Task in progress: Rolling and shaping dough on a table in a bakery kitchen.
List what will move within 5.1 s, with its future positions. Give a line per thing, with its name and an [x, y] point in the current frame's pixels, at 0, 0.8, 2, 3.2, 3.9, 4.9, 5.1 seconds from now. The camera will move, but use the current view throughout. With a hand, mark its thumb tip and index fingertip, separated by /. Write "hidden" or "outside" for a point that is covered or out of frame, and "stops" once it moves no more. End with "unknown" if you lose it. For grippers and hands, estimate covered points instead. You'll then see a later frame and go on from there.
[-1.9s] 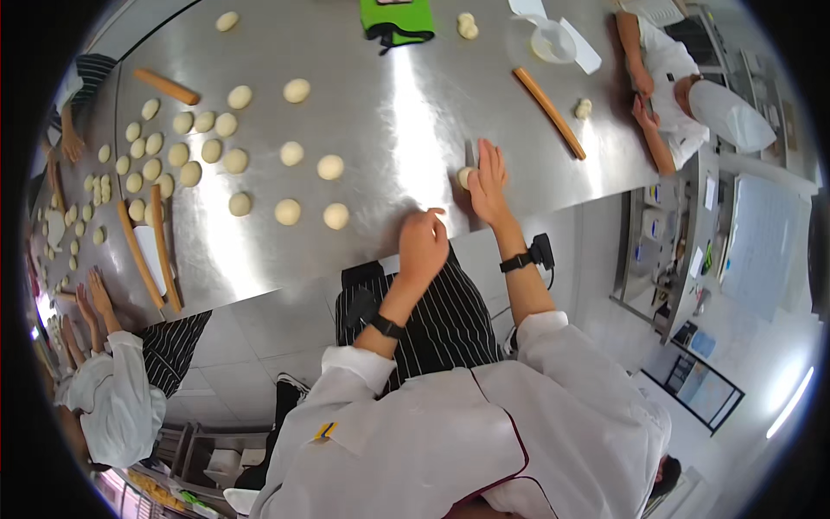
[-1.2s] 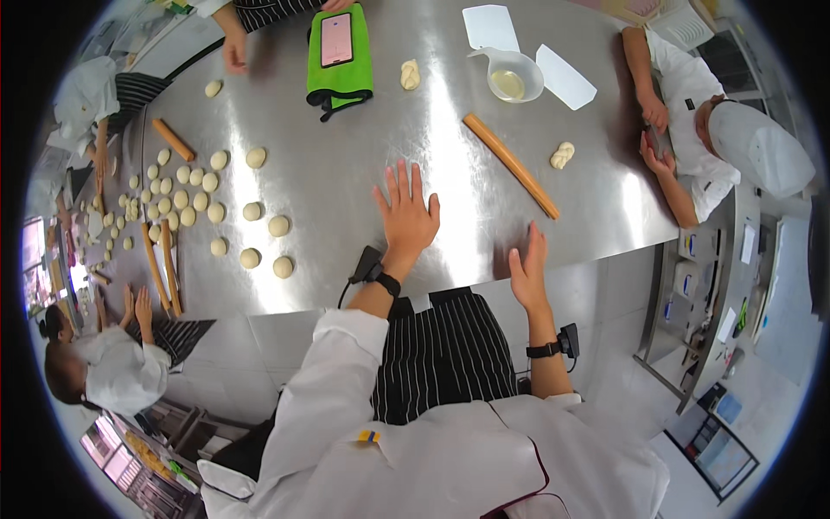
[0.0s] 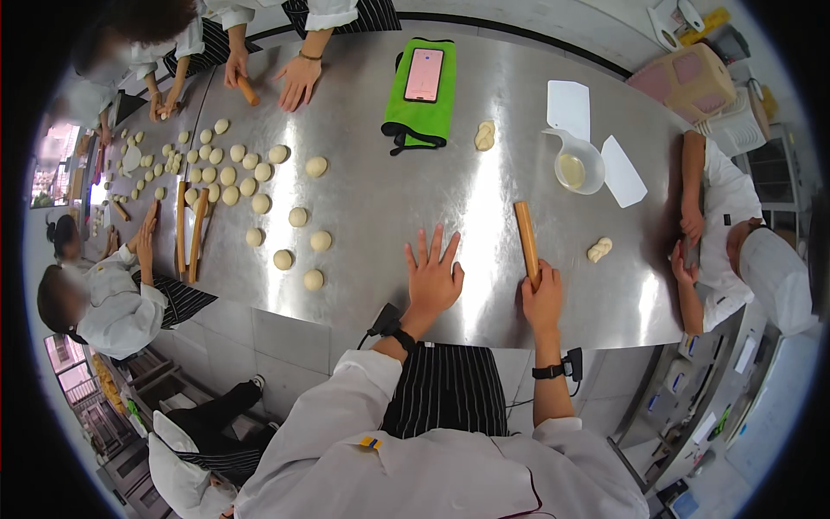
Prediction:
wooden rolling pin: [528, 247] [520, 278] [442, 287] [445, 281] [461, 208] [487, 212] [487, 212]
left hand: [455, 265]/[456, 234] [467, 260]/[466, 228] [413, 271]/[418, 243] [411, 266]/[407, 255] [425, 215]/[426, 191] [443, 263]/[443, 252] [441, 263]/[441, 255]
right hand: [531, 281]/[539, 260] [530, 317]/[540, 298] [469, 284]/[479, 261] [466, 291]/[470, 269] [506, 226]/[507, 211] [440, 261]/[446, 252] [448, 260]/[450, 253]

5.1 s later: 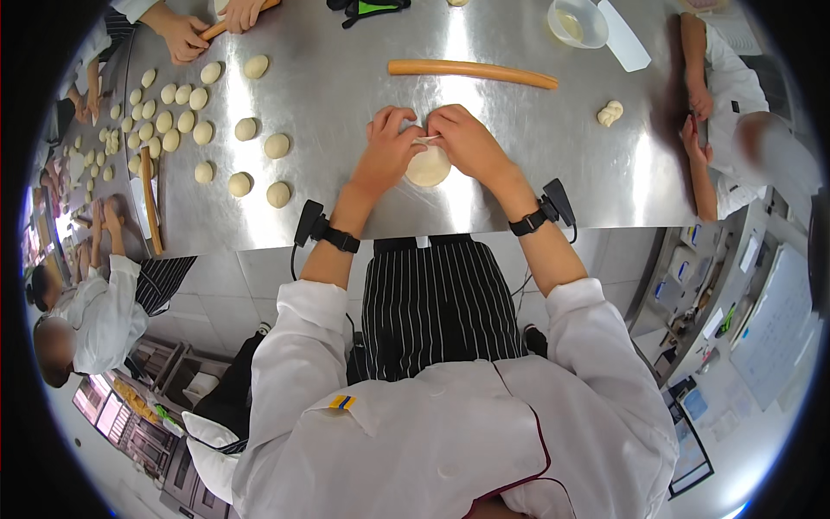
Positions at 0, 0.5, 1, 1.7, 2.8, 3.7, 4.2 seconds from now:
piece of pale dough: [428, 161] [418, 136] [422, 157] [421, 165] [411, 159] [416, 165] [416, 171]
left hand: [423, 141]/[421, 133] [410, 156]/[419, 149] [414, 199]/[420, 174] [433, 216]/[422, 184] [414, 149]/[415, 126] [414, 168]/[417, 157] [419, 170]/[420, 164]
right hand: [430, 136]/[432, 127] [442, 150]/[434, 142] [449, 193]/[435, 178] [435, 213]/[439, 181] [427, 145]/[424, 125] [441, 163]/[438, 160] [437, 168]/[434, 164]

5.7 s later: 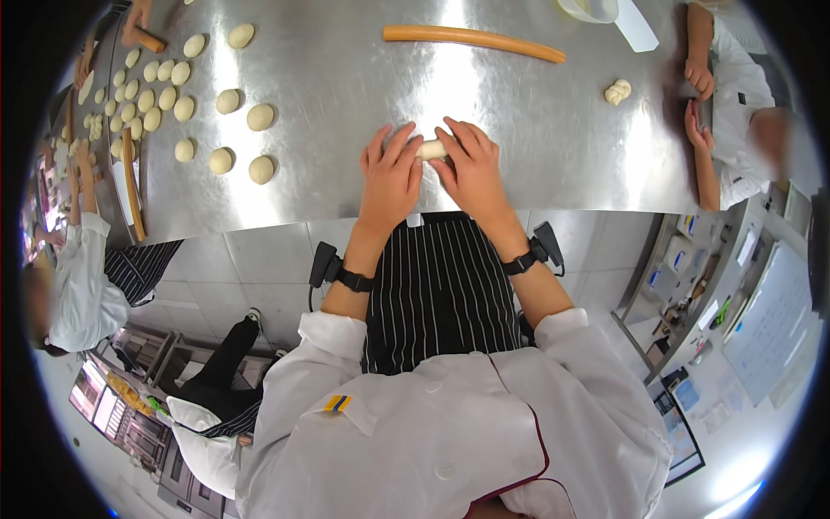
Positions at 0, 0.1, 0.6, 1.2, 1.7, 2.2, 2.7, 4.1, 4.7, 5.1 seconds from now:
piece of pale dough: [431, 149] [431, 156] [429, 153] [426, 163] [426, 164] [433, 160] [460, 159] hidden hidden hidden
left hand: [415, 159]/[419, 138] [414, 168]/[419, 148] [411, 162]/[417, 143] [404, 160]/[409, 145] [404, 158]/[412, 153] [417, 160]/[417, 157] [444, 174]/[448, 151] [456, 136]/[451, 108] [462, 145]/[446, 112] [460, 132]/[448, 96]
right hand: [434, 160]/[439, 133] [436, 169]/[441, 143] [436, 166]/[439, 149] [436, 166]/[432, 139] [442, 151]/[435, 150] [450, 156]/[447, 153] [471, 170]/[477, 147] [464, 139]/[468, 111] [471, 158]/[481, 128] [471, 134]/[484, 104]

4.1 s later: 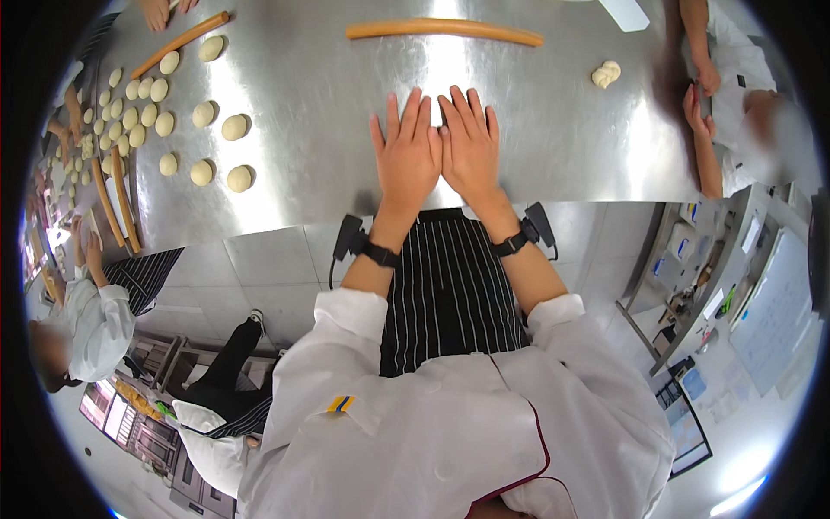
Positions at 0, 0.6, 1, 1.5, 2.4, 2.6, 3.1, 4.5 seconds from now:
left hand: [434, 130]/[428, 101] [441, 139]/[423, 106] [439, 126]/[424, 89] [440, 136]/[426, 102] [431, 135]/[415, 101] [432, 134]/[421, 97] [435, 149]/[424, 113] [416, 134]/[402, 97]
right hand: [443, 133]/[446, 103] [452, 152]/[461, 120] [450, 127]/[462, 95] [455, 122]/[464, 89] [465, 137]/[478, 104] [465, 127]/[477, 93] [467, 143]/[477, 109] [479, 128]/[493, 96]

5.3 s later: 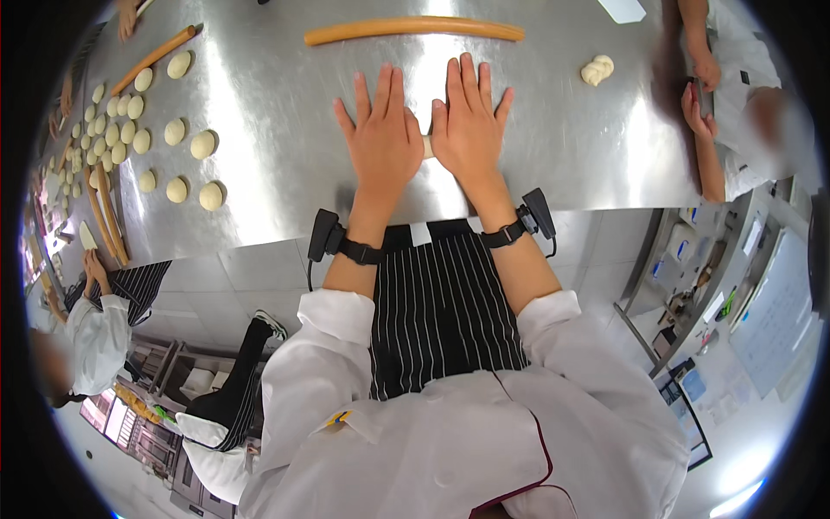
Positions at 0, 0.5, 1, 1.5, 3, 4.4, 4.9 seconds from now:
piece of pale dough: [427, 147] [430, 166] [425, 142] [427, 164] [421, 162] [295, 126] [285, 131]
piece of pale dough: [211, 196] [211, 196] [211, 196] [211, 196] [211, 196] [211, 196] [225, 186]
left hand: [405, 121]/[394, 82] [395, 147]/[380, 111] [385, 128]/[364, 93] [382, 143]/[364, 105] [402, 171]/[405, 145] [265, 159]/[256, 136] [243, 172]/[226, 171]
right hand: [443, 110]/[459, 70] [458, 148]/[472, 112] [461, 113]/[482, 78] [467, 128]/[486, 91] [439, 168]/[438, 146] [346, 122]/[330, 98] [438, 64]/[430, 33]

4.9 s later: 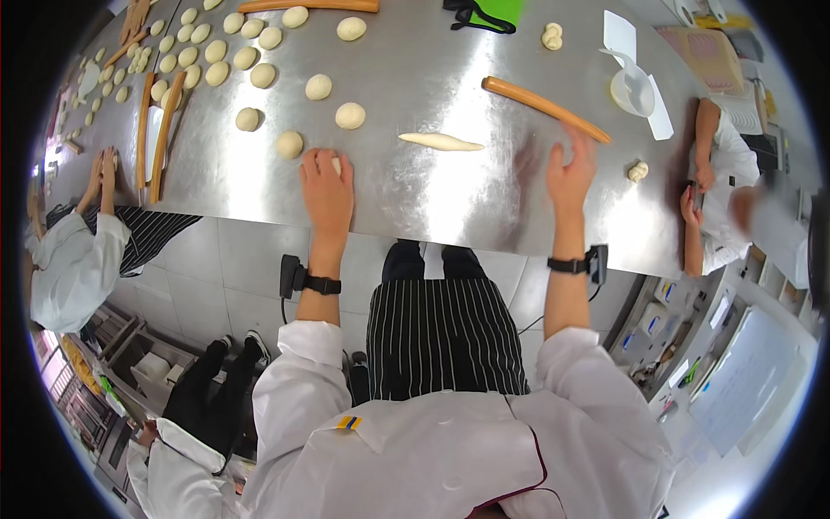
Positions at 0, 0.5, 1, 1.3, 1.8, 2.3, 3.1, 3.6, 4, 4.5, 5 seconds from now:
wooden rolling pin: [549, 106] [552, 101] [608, 172] [593, 198] [535, 211] [525, 213] [540, 179] [544, 140] [559, 128] [566, 129] [566, 129]
piece of pale dough: [333, 165] hidden hidden hidden [572, 198] [572, 198] [572, 198] [572, 198] [572, 198] [562, 188] [565, 202]
left hand: [349, 160]/[332, 151] [526, 216]/[525, 215] [540, 173]/[536, 138] [546, 183]/[545, 148] [500, 189]/[503, 175] [493, 202]/[494, 196] [515, 144]/[518, 109] [520, 98]/[520, 76] [522, 116]/[521, 94] [525, 171]/[526, 155] [519, 183]/[525, 175]
right hand: [555, 142]/[559, 118] [564, 132]/[572, 124] [606, 210]/[608, 207] [598, 232]/[602, 226] [555, 223]/[555, 206] [540, 228]/[552, 209] [558, 169]/[577, 148] [560, 163]/[568, 148] [567, 143]/[580, 127] [537, 173]/[544, 168] [541, 190]/[541, 182]

